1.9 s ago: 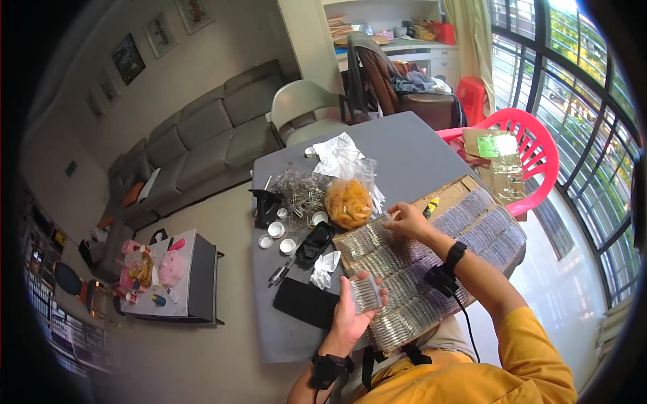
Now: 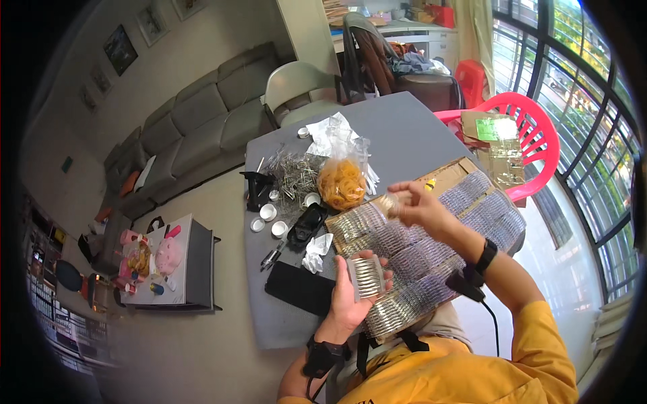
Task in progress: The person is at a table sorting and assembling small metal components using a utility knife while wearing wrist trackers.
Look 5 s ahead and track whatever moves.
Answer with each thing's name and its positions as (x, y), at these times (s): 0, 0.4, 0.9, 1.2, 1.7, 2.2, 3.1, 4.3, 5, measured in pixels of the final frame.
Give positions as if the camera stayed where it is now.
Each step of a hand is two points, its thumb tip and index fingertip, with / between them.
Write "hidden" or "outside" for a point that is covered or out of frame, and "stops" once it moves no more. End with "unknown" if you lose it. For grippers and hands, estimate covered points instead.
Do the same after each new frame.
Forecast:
stack of metal hair combs: (366, 278) (364, 270) (366, 276) (357, 276) (376, 282) (384, 293) (360, 266) (359, 270) (395, 298)
metal hair comb: (389, 204) (370, 256) hidden hidden hidden hidden hidden hidden hidden
metal hair comb: hidden hidden (369, 214) (374, 212) (375, 248) (384, 278) hidden hidden hidden
metal hair comb: hidden hidden hidden hidden hidden hidden hidden (376, 206) (389, 283)
left hand: (339, 257)/(370, 255) (336, 255)/(364, 244) (338, 258)/(366, 255) (330, 260)/(357, 257) (353, 257)/(384, 260) (363, 260)/(399, 269) (330, 254)/(358, 245) (332, 254)/(357, 250) (378, 268)/(409, 276)
right hand: (392, 211)/(389, 190) (375, 267)/(371, 237) (370, 256)/(374, 228) (372, 221)/(383, 199) (386, 243)/(375, 236) (384, 284)/(366, 268) (382, 235)/(382, 203) (377, 211)/(383, 207) (392, 291)/(375, 287)

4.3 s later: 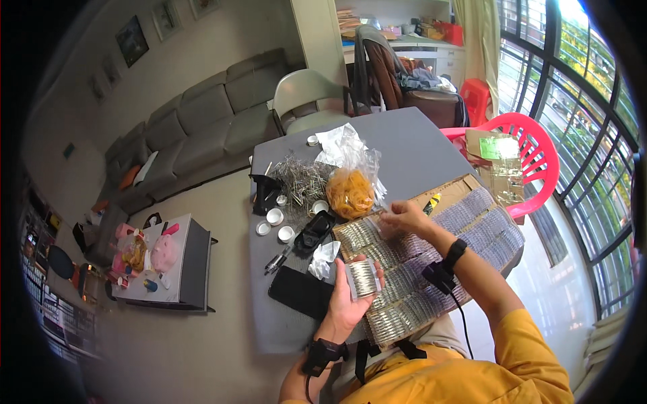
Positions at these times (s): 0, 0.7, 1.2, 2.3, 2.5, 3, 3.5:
stack of metal hair combs: (363, 279) (398, 306) (381, 296) (367, 277) (369, 277) (358, 283) (360, 277)
metal hair comb: (380, 217) (395, 291) hidden hidden hidden hidden hidden
metal hair comb: hidden hidden hidden hidden hidden (361, 230) (376, 229)
left hand: (336, 262)/(362, 259) (383, 277)/(413, 285) (357, 268)/(391, 275) (340, 262)/(364, 255) (343, 263)/(367, 260) (332, 267)/(354, 264) (335, 263)/(358, 258)
right hand: (381, 223)/(386, 219) (398, 299)/(381, 294) (385, 269)/(376, 247) (377, 273)/(371, 248) (376, 280)/(372, 249) (360, 237)/(373, 213) (384, 235)/(381, 215)

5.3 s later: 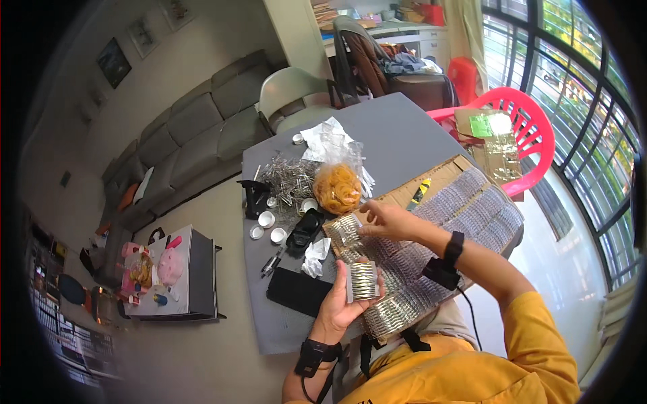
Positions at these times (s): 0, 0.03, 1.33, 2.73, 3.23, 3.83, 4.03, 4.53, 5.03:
stack of metal hair combs: (362, 281) (359, 279) (355, 277) (373, 266) (372, 267) (374, 255) (372, 247) (344, 232) (335, 258)
left hand: (335, 263)/(366, 262) (332, 262)/(361, 260) (334, 263)/(352, 257) (359, 252)/(372, 245) (368, 256)/(375, 248) (359, 258)/(366, 236) (368, 242)/(366, 224) (322, 213)/(336, 213) (314, 243)/(329, 243)
right hand: (360, 245)/(361, 219) (358, 234)/(366, 212) (358, 276)/(357, 243) (384, 277)/(378, 240) (381, 279)/(379, 238) (350, 326)/(310, 305) (348, 323)/(319, 316) (346, 312)/(317, 312) (376, 217)/(379, 207)

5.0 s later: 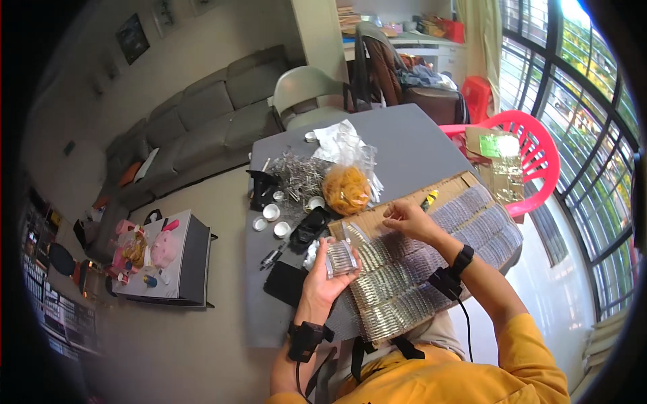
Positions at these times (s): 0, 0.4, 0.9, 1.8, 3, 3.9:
stack of metal hair combs: (340, 258) (328, 259) (357, 265) (379, 278) (368, 271) (356, 268)
metal hair comb: (354, 232) (350, 229) (359, 230) (395, 251) hidden hidden
left hand: (320, 240)/(334, 242) (304, 244)/(321, 243) (331, 247)/(363, 246) (363, 256)/(388, 258) (350, 252)/(370, 249) (340, 251)/(354, 248)
right hand: (382, 222)/(386, 212) (353, 240)/(361, 216) (376, 235)/(365, 219) (394, 248)/(383, 244) (391, 283)/(379, 249) (400, 269)/(398, 237)

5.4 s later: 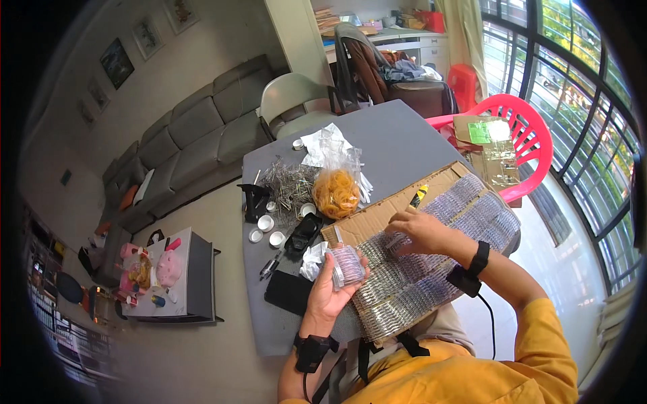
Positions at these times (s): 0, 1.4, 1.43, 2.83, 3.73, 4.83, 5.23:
stack of metal hair combs: (346, 266) (320, 279) (319, 279) (343, 268) (387, 255) stops
left hand: (326, 255)/(341, 247) (300, 270)/(314, 259) (299, 270)/(313, 259) (340, 257)/(345, 244) (372, 245)/(381, 235) (379, 252)/(388, 240) (368, 248)/(380, 239)
right hand: (399, 250)/(390, 230) (341, 253)/(333, 234) (340, 252)/(334, 234) (363, 244)/(356, 234) (471, 188)/(475, 171) (435, 218)/(435, 205) (467, 187)/(472, 176)

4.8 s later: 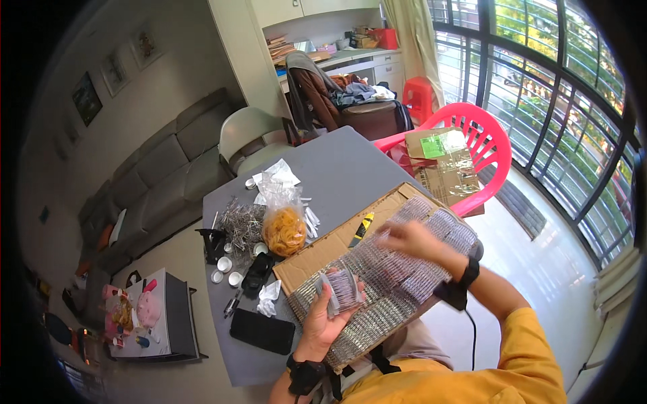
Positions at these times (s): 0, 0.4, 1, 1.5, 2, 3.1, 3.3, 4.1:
stack of metal hair combs: (341, 290) (337, 290) (332, 292) (323, 297) (323, 294) (353, 322) (351, 314) (333, 292)
metal hair comb: hidden (421, 203) (370, 225) (333, 280) hidden hidden hidden hidden
left hand: (326, 285)/(337, 271) (317, 282)/(330, 271) (316, 286)/(325, 271) (321, 291)/(322, 274) (307, 291)/(317, 276) (330, 304)/(364, 301) (326, 302)/(355, 292) (315, 287)/(328, 274)
right hand: (383, 245)/(385, 231) (423, 206)/(428, 194) (387, 222)/(380, 212) (340, 287)/(339, 269) (349, 273)/(355, 255) (348, 318)/(339, 312) (352, 306)/(336, 280) (417, 198)/(416, 183)

